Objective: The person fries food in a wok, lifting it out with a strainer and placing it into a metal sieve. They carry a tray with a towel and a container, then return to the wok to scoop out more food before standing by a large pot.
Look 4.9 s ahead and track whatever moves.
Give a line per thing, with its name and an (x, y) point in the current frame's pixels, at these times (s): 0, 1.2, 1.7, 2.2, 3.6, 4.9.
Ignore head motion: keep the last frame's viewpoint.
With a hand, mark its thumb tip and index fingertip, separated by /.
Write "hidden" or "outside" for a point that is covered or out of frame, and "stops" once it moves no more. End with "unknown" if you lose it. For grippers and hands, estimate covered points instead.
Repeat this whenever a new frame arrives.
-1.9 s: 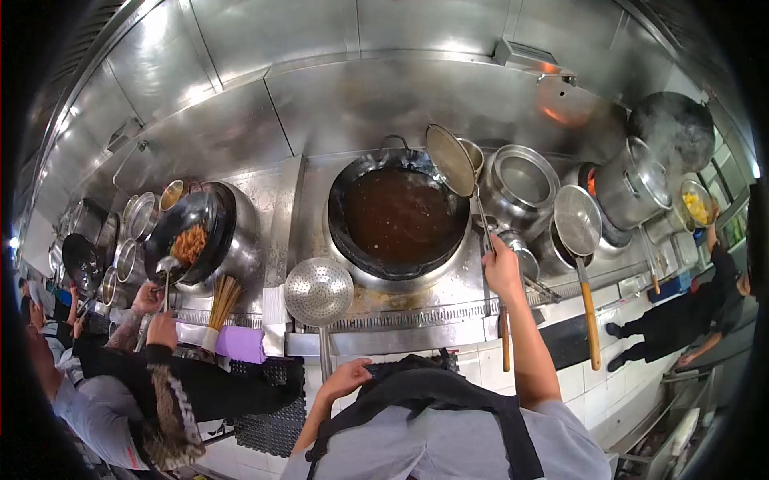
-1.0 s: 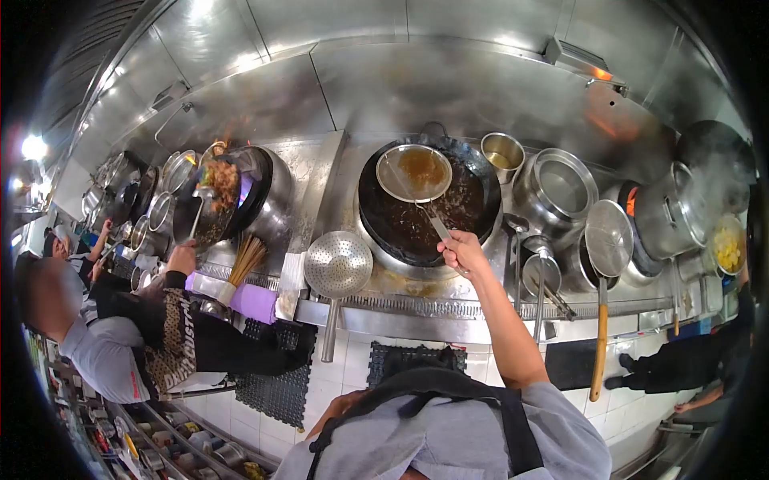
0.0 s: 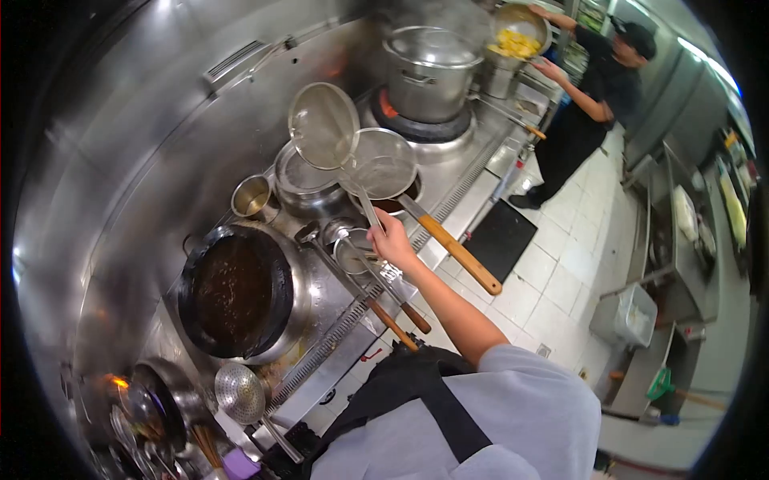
fine mesh skimmer with flat metal handle: (324, 126) (380, 154) stops
left hand: (231, 366)/(232, 358) (532, 334)/(531, 317) (588, 296)/(584, 286) (597, 247)/(595, 249) (587, 172)/(579, 170) (594, 179)/(587, 173)
right hand: (371, 228)/(367, 208) (546, 331)/(543, 321) (600, 292)/(589, 295) (597, 244)/(594, 252) (588, 158)/(579, 167) (603, 151)/(591, 166)

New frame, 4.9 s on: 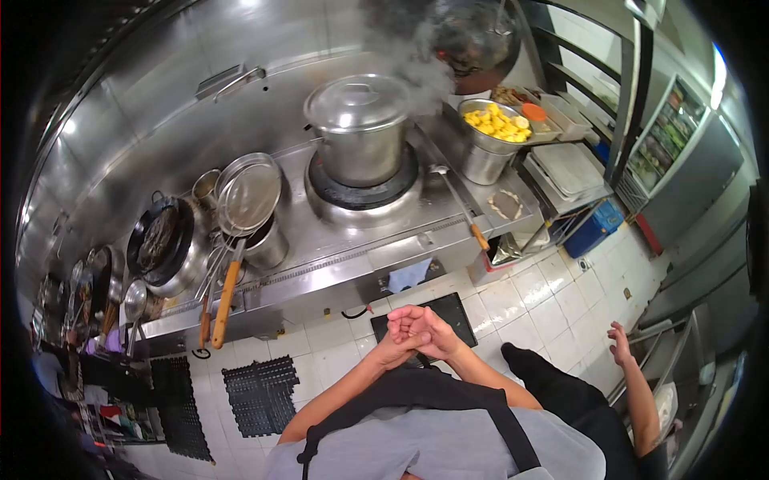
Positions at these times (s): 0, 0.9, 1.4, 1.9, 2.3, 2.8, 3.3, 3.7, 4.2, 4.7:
left hand: (425, 337)/(428, 323) (486, 313)/(482, 299) (446, 296)/(445, 292) (511, 321)/(516, 307) (477, 297)/(482, 294) (461, 306)/(467, 299) (470, 325)/(468, 318) (468, 326)/(465, 321) (457, 328)/(455, 324) (473, 323)/(470, 319)
right hand: (430, 308)/(391, 318) (492, 279)/(465, 292) (482, 291)/(471, 289) (491, 281)/(458, 292) (487, 303)/(474, 333) (497, 333)/(498, 328) (494, 382)/(496, 384) (500, 370)/(500, 372) (492, 369)/(489, 367) (495, 372)/(494, 376)

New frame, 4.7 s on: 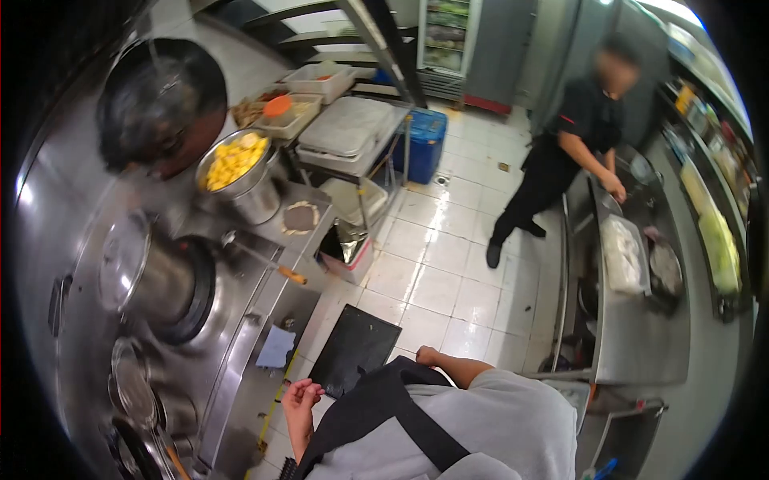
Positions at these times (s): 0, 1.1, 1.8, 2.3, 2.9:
left hand: (312, 387)/(311, 382) (302, 390)/(301, 385) (291, 402)/(291, 396) (292, 404)/(293, 398) (296, 407)/(298, 401)
right hand: (416, 362)/(420, 364) (397, 349)/(397, 342) (242, 292)/(234, 261) (238, 245)/(246, 217) (358, 336)/(355, 326)

